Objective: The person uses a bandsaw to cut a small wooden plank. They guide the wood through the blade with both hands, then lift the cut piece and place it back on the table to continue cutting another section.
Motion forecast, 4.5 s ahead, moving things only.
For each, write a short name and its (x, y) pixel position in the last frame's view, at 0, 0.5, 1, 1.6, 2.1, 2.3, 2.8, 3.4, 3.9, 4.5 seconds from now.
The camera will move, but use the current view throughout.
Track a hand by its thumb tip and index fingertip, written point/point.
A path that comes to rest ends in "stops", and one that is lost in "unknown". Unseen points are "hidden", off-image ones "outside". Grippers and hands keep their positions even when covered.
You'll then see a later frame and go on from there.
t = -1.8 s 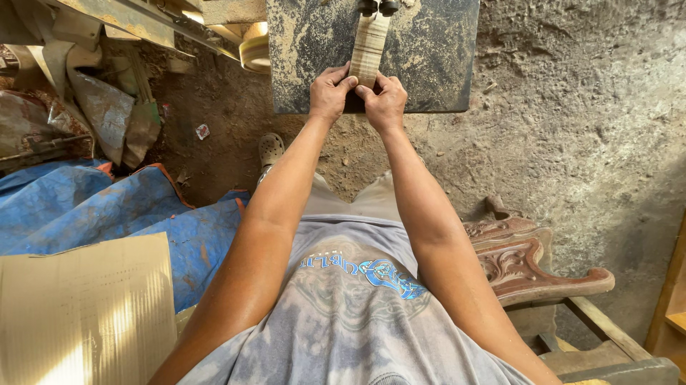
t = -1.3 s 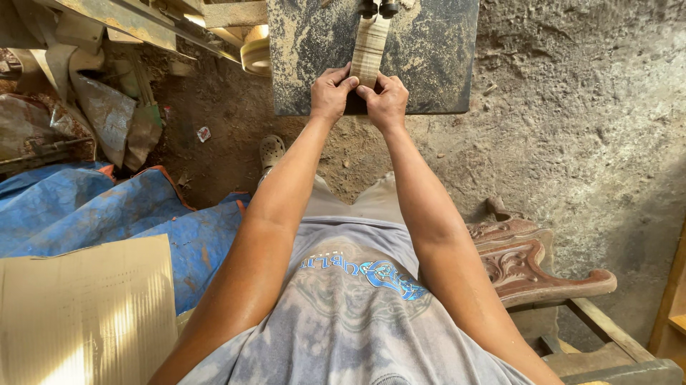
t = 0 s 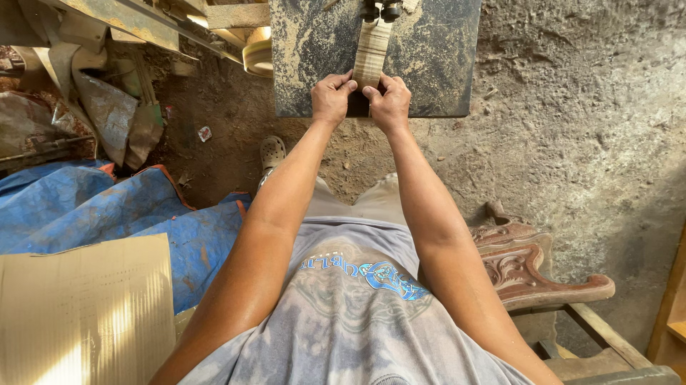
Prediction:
small wooden plank: (372, 49) (372, 50) (372, 49) (371, 49) (371, 48) (370, 46) (368, 37) (368, 35) (370, 34) (373, 23)
left hand: (355, 83)/(353, 72) (354, 82)/(352, 71) (354, 79)/(353, 70) (353, 79)/(351, 69) (353, 76)/(352, 67) (353, 75)/(351, 67) (349, 75)/(347, 66) (351, 67)/(349, 58) (370, 80)/(348, 56) (381, 71)/(347, 54)
right hand: (367, 89)/(372, 75) (366, 88)/(372, 72) (366, 87)/(372, 71) (365, 86)/(371, 70) (365, 84)/(372, 68) (365, 83)/(371, 67) (369, 82)/(373, 69) (376, 79)/(380, 74) (372, 72)/(374, 58) outside

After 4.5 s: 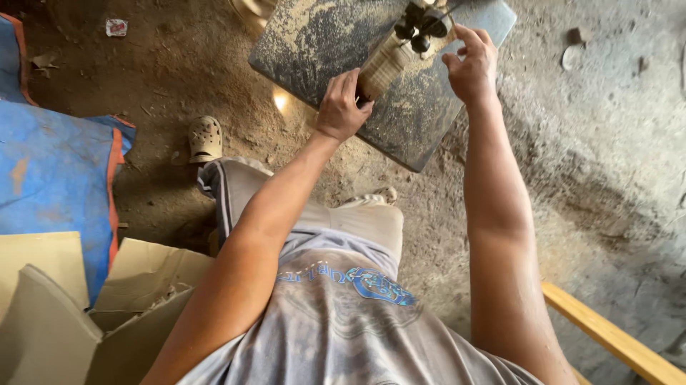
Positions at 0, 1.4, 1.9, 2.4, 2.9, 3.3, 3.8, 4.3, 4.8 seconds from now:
small wooden plank: (390, 59) (396, 49) stops
left hand: (369, 100)/(354, 65) (371, 95)/(352, 60) (375, 93)/(354, 56) (374, 93)/(354, 55) (371, 89)/(353, 56) (370, 89)/(351, 53) (376, 90)/(356, 51) (376, 90)/(356, 50) (375, 86)/(355, 43)
right hand: (443, 59)/(454, 32) (433, 24)/outside (435, 22)/outside (434, 27)/outside (439, 26)/outside (439, 26)/outside (439, 24)/outside (437, 24)/outside (430, 20)/outside

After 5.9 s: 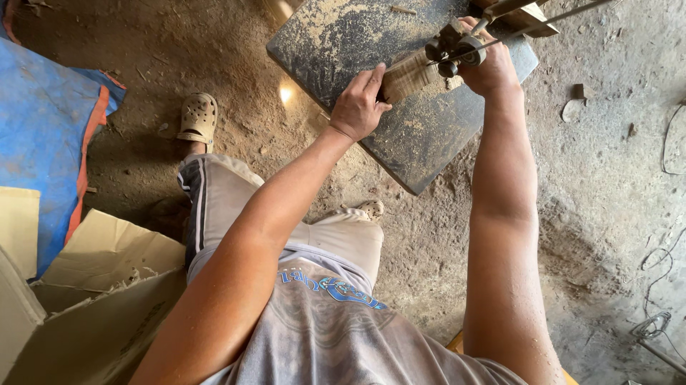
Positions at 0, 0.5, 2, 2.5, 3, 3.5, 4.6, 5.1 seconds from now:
left hand: (390, 106)/(380, 60) (388, 105)/(376, 70) (379, 76)/(379, 79) (380, 73)/(379, 77) (380, 69)/(378, 77) stops

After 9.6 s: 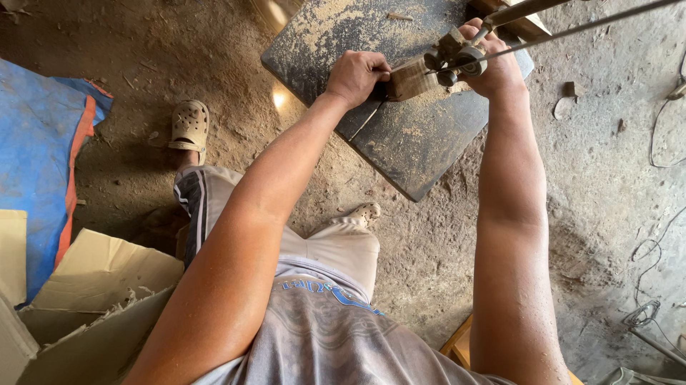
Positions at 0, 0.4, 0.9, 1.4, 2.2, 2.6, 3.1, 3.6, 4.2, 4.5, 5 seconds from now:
right hand: (459, 61)/(456, 41) (456, 63)/(455, 39) (458, 61)/(456, 41) (458, 71)/(458, 39) (456, 75)/(462, 36) (458, 72)/(459, 41) (469, 62)/(461, 37) (462, 63)/(463, 41) (461, 63)/(462, 37) stops

